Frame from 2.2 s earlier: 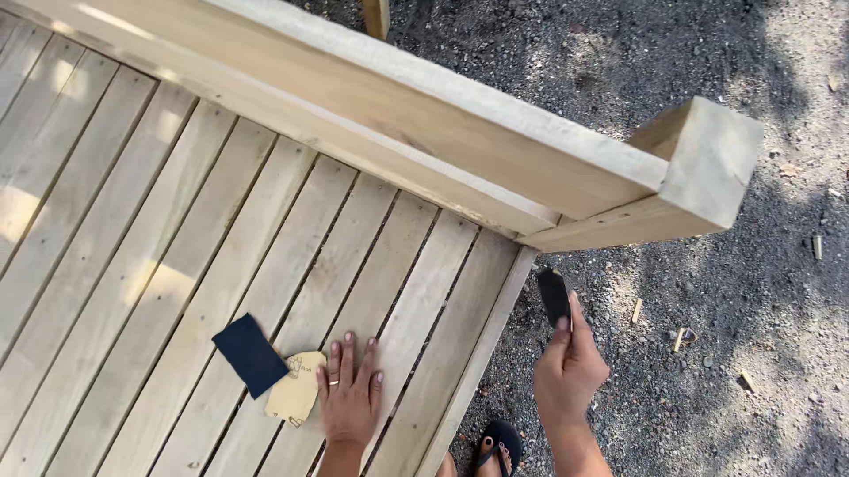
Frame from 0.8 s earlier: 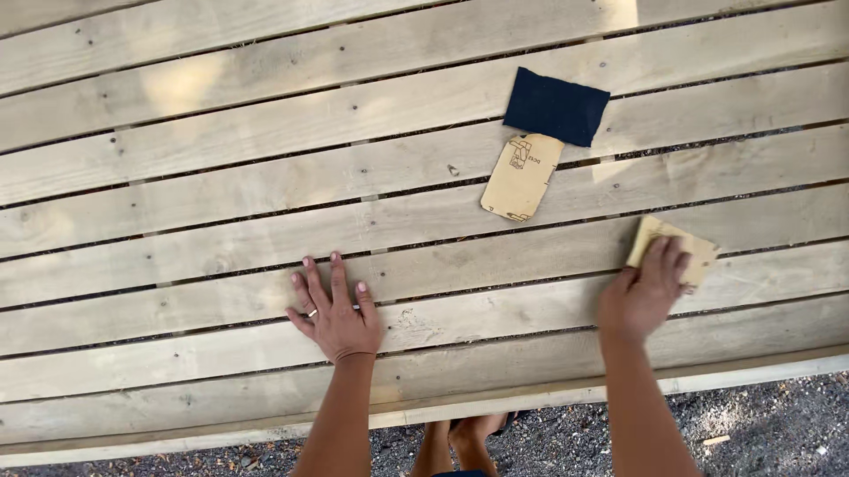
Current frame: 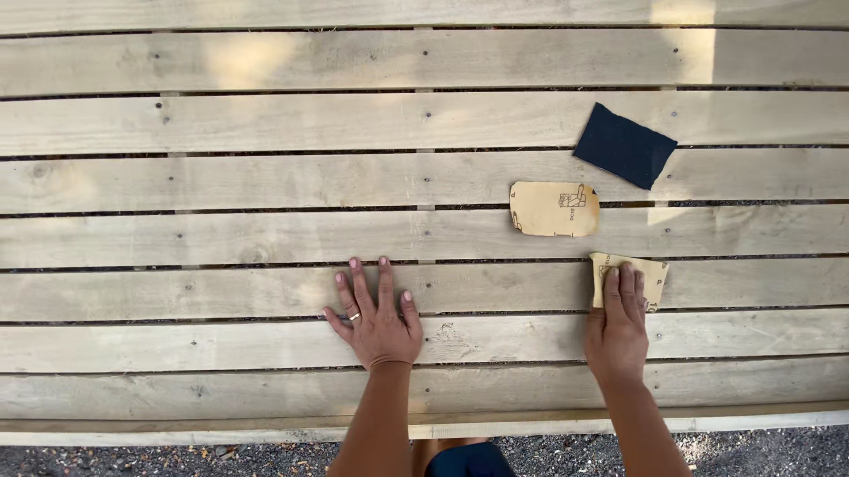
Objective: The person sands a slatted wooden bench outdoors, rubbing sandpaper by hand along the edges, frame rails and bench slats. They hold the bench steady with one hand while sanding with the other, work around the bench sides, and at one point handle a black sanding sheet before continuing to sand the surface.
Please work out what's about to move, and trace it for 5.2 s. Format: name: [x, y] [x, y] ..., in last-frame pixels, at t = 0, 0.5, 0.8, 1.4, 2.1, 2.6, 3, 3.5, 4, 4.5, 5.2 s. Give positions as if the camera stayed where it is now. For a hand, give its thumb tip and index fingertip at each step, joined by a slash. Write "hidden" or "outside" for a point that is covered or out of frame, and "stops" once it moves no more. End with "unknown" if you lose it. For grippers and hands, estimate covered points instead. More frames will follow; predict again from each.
tan rectangular sandpaper sheet: [627, 282] [542, 320] [507, 322] [545, 299] [382, 322] [506, 325] [293, 323] [372, 296] [476, 301] [475, 312] hidden
left hand: [405, 289]/[383, 253] [326, 388]/[270, 390] [307, 399]/[303, 414] [274, 381]/[265, 395] [256, 388]/[252, 389] [254, 392]/[254, 386] [259, 390]/[255, 385] [260, 390]/[257, 386] [258, 389]/[256, 385] [257, 391]/[256, 391] outside/[234, 446]
right hand: [609, 301]/[621, 263] [546, 357]/[511, 328] [516, 363]/[476, 332] [547, 322]/[506, 314] [399, 354]/[357, 362] [508, 357]/[473, 375] [318, 362]/[271, 365] [390, 315]/[351, 334] [484, 322]/[439, 329] [495, 340]/[448, 350] [327, 379]/[277, 294]

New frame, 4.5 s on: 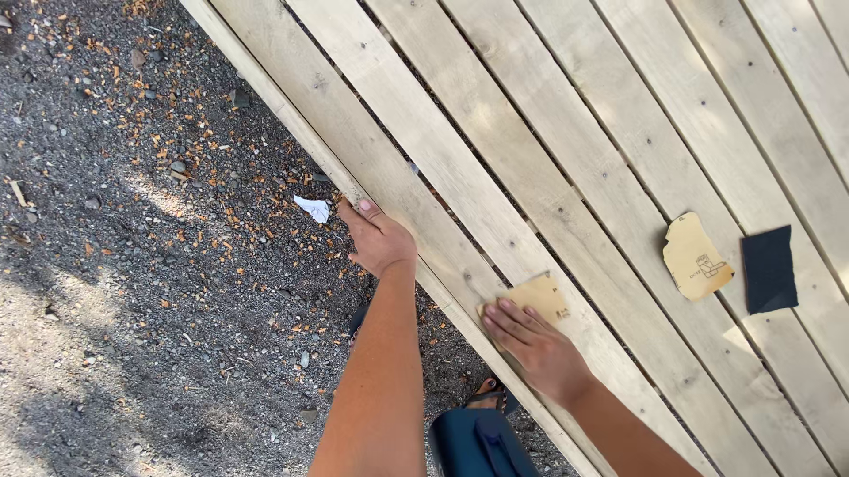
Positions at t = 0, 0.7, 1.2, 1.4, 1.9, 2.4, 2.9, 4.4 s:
left hand: [353, 185]/[330, 184] [410, 285]/[385, 202] outside outside outside unknown
right hand: [518, 341]/[480, 312] [528, 235]/[627, 142] outside outside outside unknown

